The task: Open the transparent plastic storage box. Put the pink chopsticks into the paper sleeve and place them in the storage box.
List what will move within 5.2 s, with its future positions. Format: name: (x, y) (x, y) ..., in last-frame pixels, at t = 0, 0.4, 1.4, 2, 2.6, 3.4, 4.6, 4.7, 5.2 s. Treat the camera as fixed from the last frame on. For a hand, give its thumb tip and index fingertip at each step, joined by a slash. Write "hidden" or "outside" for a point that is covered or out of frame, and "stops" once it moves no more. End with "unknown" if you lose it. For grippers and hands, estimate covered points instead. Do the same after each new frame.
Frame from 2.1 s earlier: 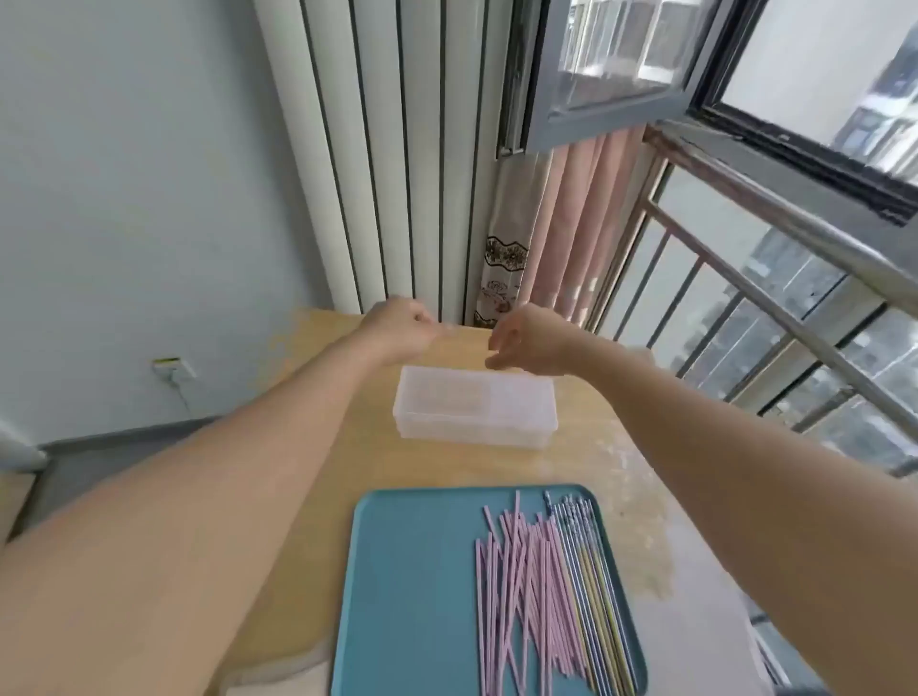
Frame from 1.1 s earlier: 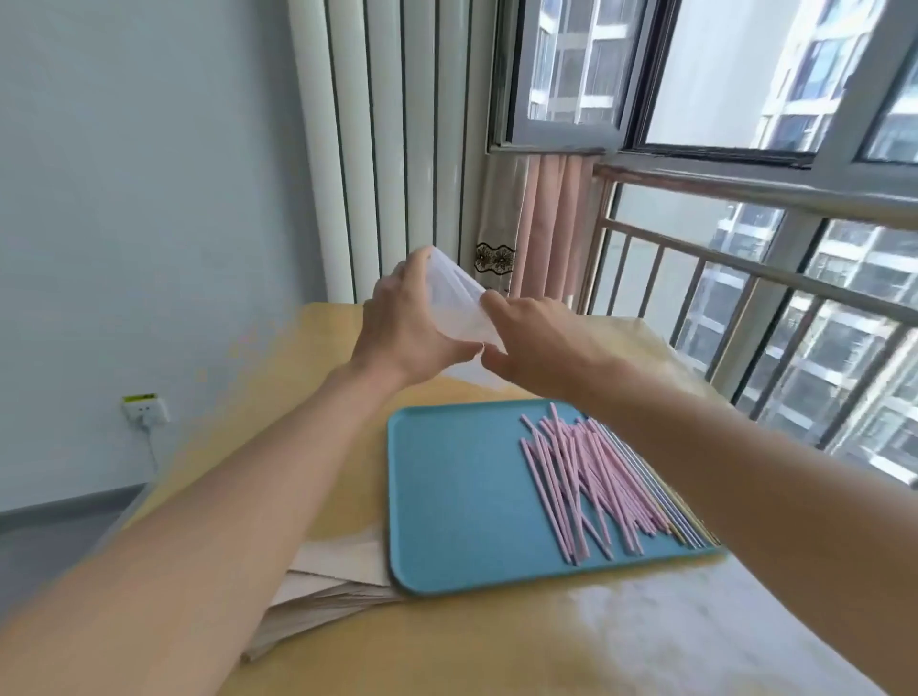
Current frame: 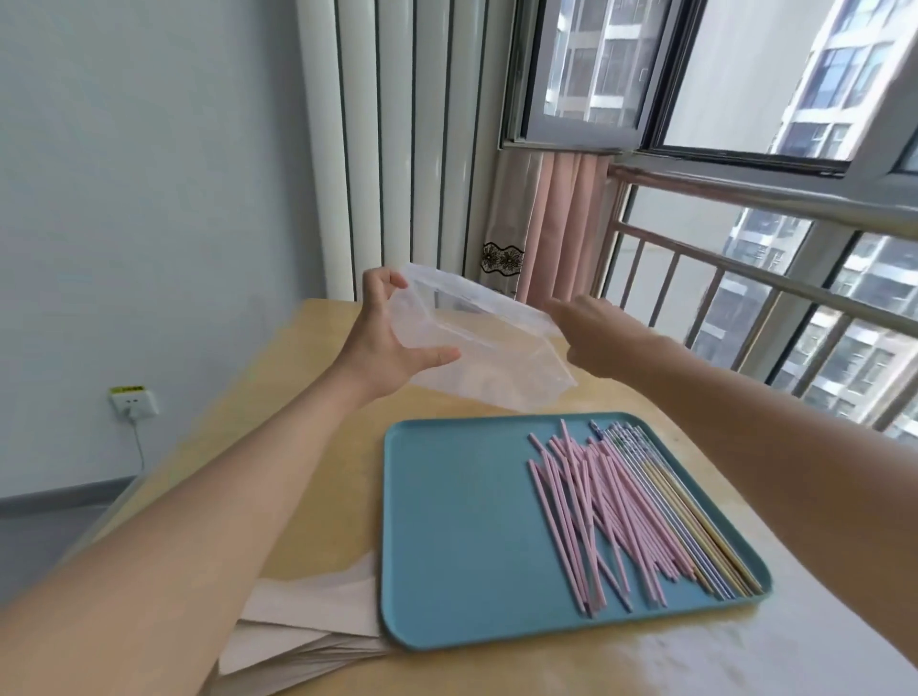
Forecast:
transparent plastic storage box: (480, 342) (439, 333) (429, 359) stops
brown paper sleeve: hidden hidden (275, 618) (358, 542) (397, 473) (441, 470) (437, 507) stops
pink chopstick: hidden hidden hidden hidden hidden (556, 519) (564, 431) stops
left hand: (458, 350)/(400, 292) (426, 372)/(366, 307) (320, 625)/(344, 504) (335, 616)/(352, 561) (407, 490)/(420, 492) (442, 450)/(467, 465) (461, 483)/(482, 496) (462, 484)/(478, 503) (456, 479)/(487, 464)
right hand: (588, 333)/(560, 321) (478, 377)/(479, 357) (309, 615)/(323, 593) (356, 523)/(350, 535) (413, 427)/(400, 431) (532, 493)/(567, 503) (588, 422)/(576, 421) (588, 421)/(577, 419) (582, 426)/(569, 424)

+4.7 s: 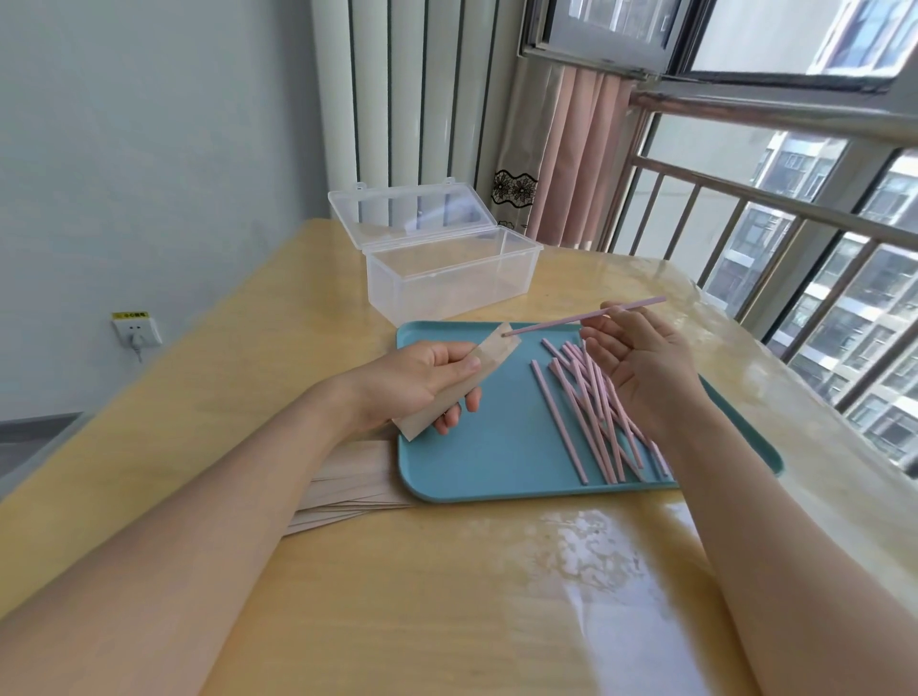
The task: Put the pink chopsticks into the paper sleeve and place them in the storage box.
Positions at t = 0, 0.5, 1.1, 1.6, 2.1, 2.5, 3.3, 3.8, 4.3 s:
brown paper sleeve: (456, 382) (452, 379) (456, 386) (447, 394) (445, 392) (448, 398) (442, 396) (439, 415) (438, 414)
pink chopstick: (584, 317) (577, 320) (585, 319) (571, 330) (571, 327) (568, 330) (561, 329) (524, 367) (470, 389)
left hand: (480, 361)/(495, 381) (474, 357)/(505, 344) (476, 365)/(508, 358) (480, 359)/(503, 372) (480, 356)/(504, 370) (482, 360)/(502, 372) (479, 346)/(502, 375) (492, 377)/(502, 404) (489, 373)/(502, 401)
right hand: (611, 309)/(599, 306) (604, 314)/(591, 312) (615, 312)/(604, 310) (594, 319)/(584, 319) (597, 318)/(585, 315) (592, 320)/(582, 319) (584, 322)/(571, 321) (583, 325)/(582, 321) (543, 353)/(523, 346)

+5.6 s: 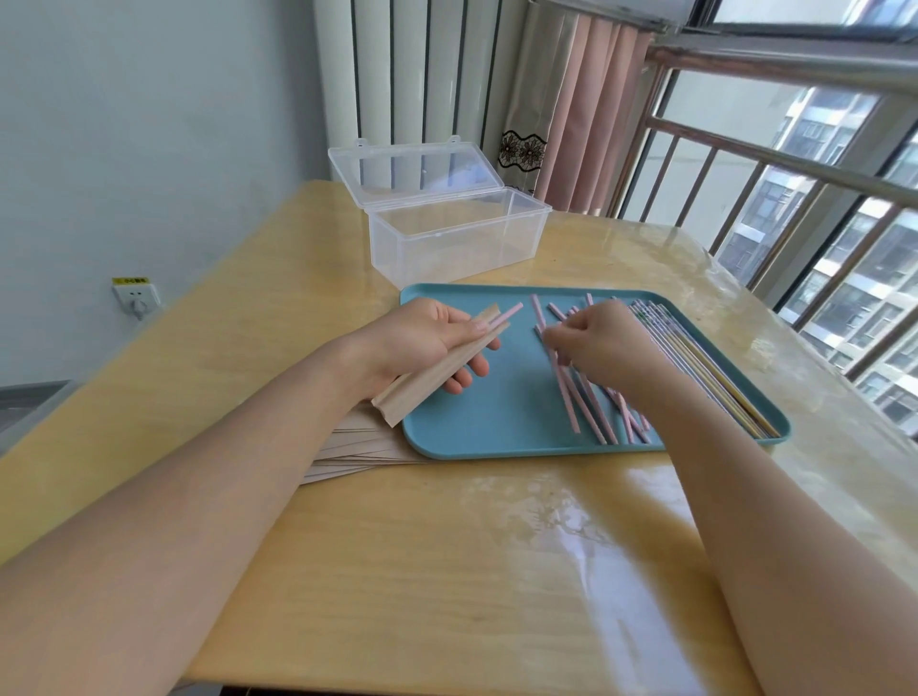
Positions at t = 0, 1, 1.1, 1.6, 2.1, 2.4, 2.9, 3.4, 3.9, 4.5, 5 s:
brown paper sleeve: (440, 367) (447, 376) (446, 376) (442, 371) (482, 292) (478, 151) (455, 263) stops
brown paper sleeve: hidden hidden hidden hidden hidden (334, 383) (334, 383) (334, 383) (359, 367) (449, 300) (453, 336)
pink chopstick: (462, 352) (466, 361) (465, 362) (465, 355) (495, 292) (494, 158) hidden hidden hidden hidden hidden
pink chopstick: (555, 364) (546, 315) (530, 325) (472, 350) (493, 285) (491, 150) hidden hidden hidden hidden hidden
left hand: (489, 321)/(495, 349) (494, 334)/(511, 361) (493, 334)/(510, 361) (487, 326)/(505, 353) (442, 245)/(469, 274) (391, 234)/(385, 222) (407, 255)/(398, 217) (412, 356)/(362, 351) (368, 345)/(354, 342) (448, 252)/(437, 252) (469, 305)/(479, 302)
right hand: (550, 339)/(568, 365) (569, 294)/(581, 280) (590, 285)/(598, 271) (539, 304)/(522, 298) (566, 268)/(554, 264) (558, 135)/(553, 136) (485, 197)/(488, 180) (499, 325)/(543, 333) (521, 359)/(548, 366) (493, 310)/(494, 333) (500, 328)/(518, 358)

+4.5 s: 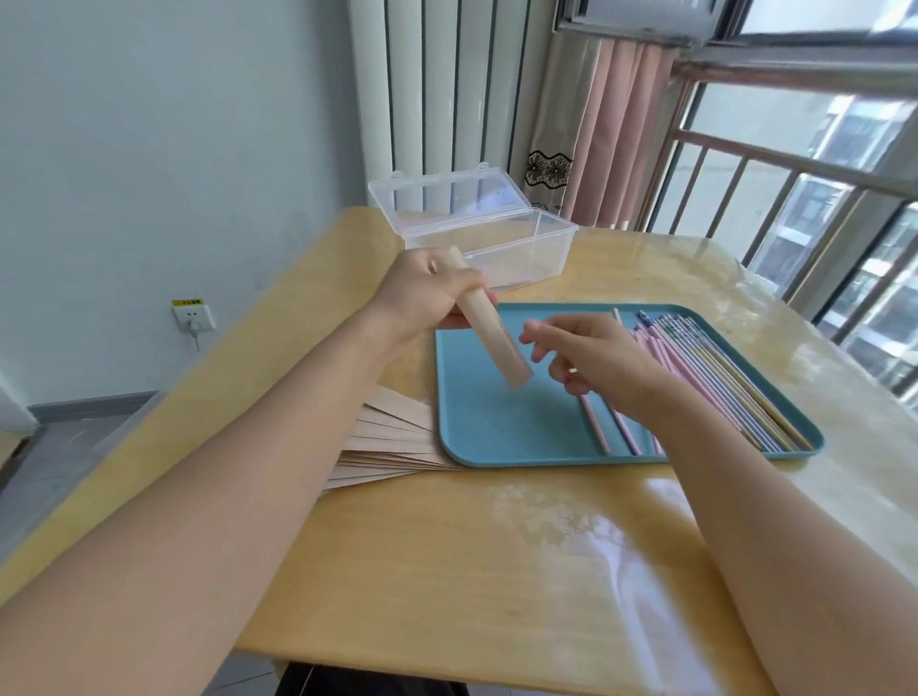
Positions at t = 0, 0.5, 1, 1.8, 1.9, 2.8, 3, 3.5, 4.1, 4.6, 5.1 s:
brown paper sleeve: (485, 319) (488, 351) (484, 365) (497, 378) (498, 377) (501, 392) (502, 390) (501, 386) (494, 382) (497, 394) (479, 378)
pink chopstick: (585, 402) (585, 402) (592, 390) (609, 297) (608, 298) (573, 341) (549, 354) (524, 368) (512, 363) (517, 378) (492, 359)
pink chopstick: hidden hidden hidden (610, 394) (610, 394) (610, 394) (610, 394) (610, 394) (608, 390) (585, 332) (539, 380)
left hand: (483, 275)/(473, 275) (502, 322)/(512, 319) (501, 313)/(523, 346) (521, 335)/(545, 349) (521, 334)/(547, 347) (532, 355)/(545, 382) (533, 352)/(545, 381) (530, 344)/(544, 371) (521, 341)/(535, 364) (526, 354)/(538, 376) (495, 338)/(511, 350)
right hand: (525, 327)/(526, 348) (532, 343)/(549, 371) (577, 370)/(606, 386) (621, 289)/(622, 292) (621, 289)/(622, 293) (606, 307)/(625, 284) (594, 314)/(585, 299) (596, 302)/(575, 316) (595, 364)/(627, 373) (608, 328)/(603, 329) (507, 376)/(538, 379)

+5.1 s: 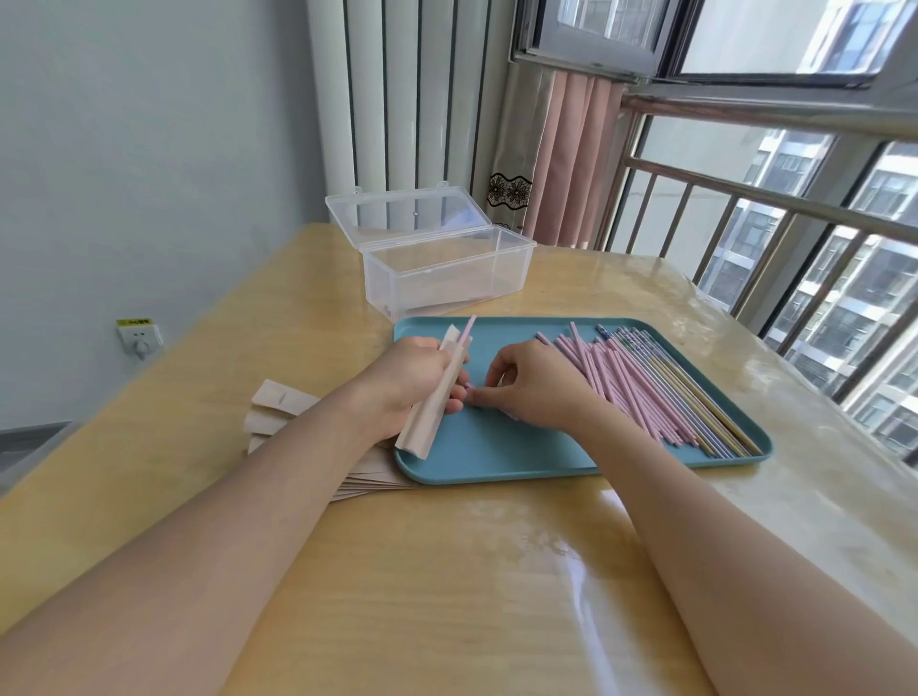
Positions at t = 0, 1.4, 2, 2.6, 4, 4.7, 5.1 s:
brown paper sleeve: (433, 393) (456, 409) (455, 409) (443, 408) (448, 294) stops
brown paper sleeve: hidden hidden hidden hidden (330, 413) (378, 334) (433, 390)
pink chopstick: (446, 373) (476, 390) (476, 391) (452, 400) hidden hidden hidden
pink chopstick: (495, 393) (557, 323) (506, 363) (454, 401) hidden hidden hidden
pink chopstick: hidden hidden hidden hidden (577, 407) (520, 373) (521, 354)
left hand: (450, 351)/(467, 363) (492, 368)/(510, 388) (487, 368)/(506, 389) (481, 357)/(496, 379) (397, 395)/(354, 385) (360, 283)/(341, 296) (487, 329)/(468, 330)
right hand: (463, 391)/(496, 393) (553, 321)/(548, 323) (557, 314)/(545, 309) (508, 339)/(497, 344) (549, 376)/(579, 384) (510, 335)/(504, 355) (525, 321)/(517, 321)

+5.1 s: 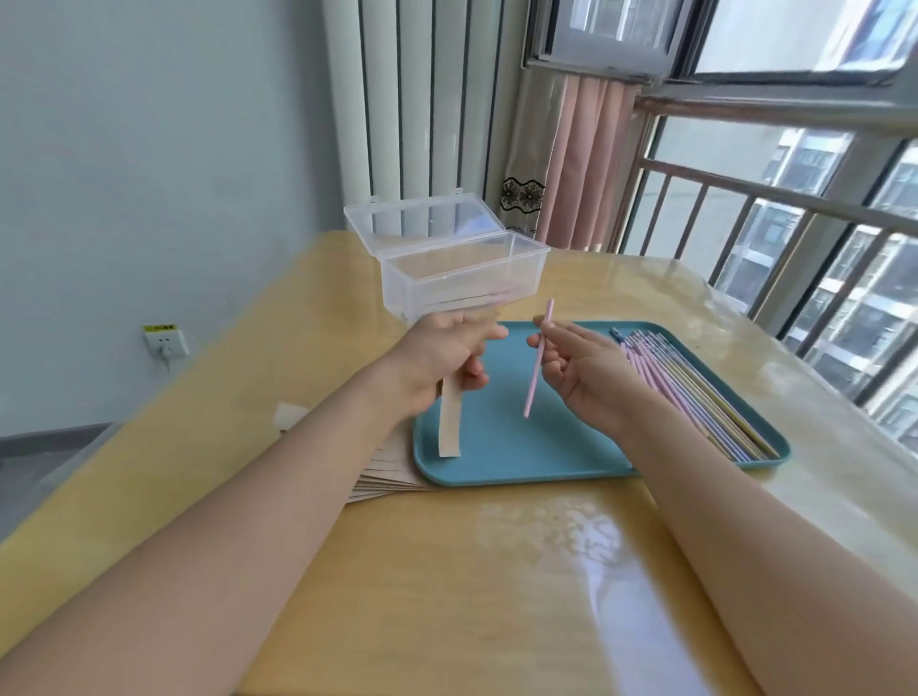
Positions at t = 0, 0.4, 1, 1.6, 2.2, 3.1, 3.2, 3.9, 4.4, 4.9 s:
brown paper sleeve: (452, 395) (495, 392) (477, 379) (474, 400) (470, 390) (476, 413) (474, 412) (469, 410) stops
pink chopstick: (538, 359) (547, 357) (562, 341) (535, 381) (573, 327) (558, 344) (553, 346) (492, 388) stops
pink chopstick: hidden hidden hidden hidden hidden hidden hidden hidden (620, 386) (573, 345)
left hand: (504, 335)/(486, 336) (511, 367)/(509, 342) (491, 359)/(509, 357) (512, 355)/(522, 371) (497, 347)/(517, 348) (527, 366)/(538, 382) (526, 366)/(535, 387) (516, 360)/(531, 386) (503, 358)/(516, 375) (509, 364)/(520, 378)
right hand: (541, 326)/(533, 327) (552, 322)/(551, 328) (578, 317)/(573, 327) (522, 344)/(515, 350) (586, 303)/(582, 312) (566, 315)/(566, 329) (568, 313)/(573, 317) (546, 325)/(534, 344) (597, 370)/(616, 377) (574, 341)/(580, 362)

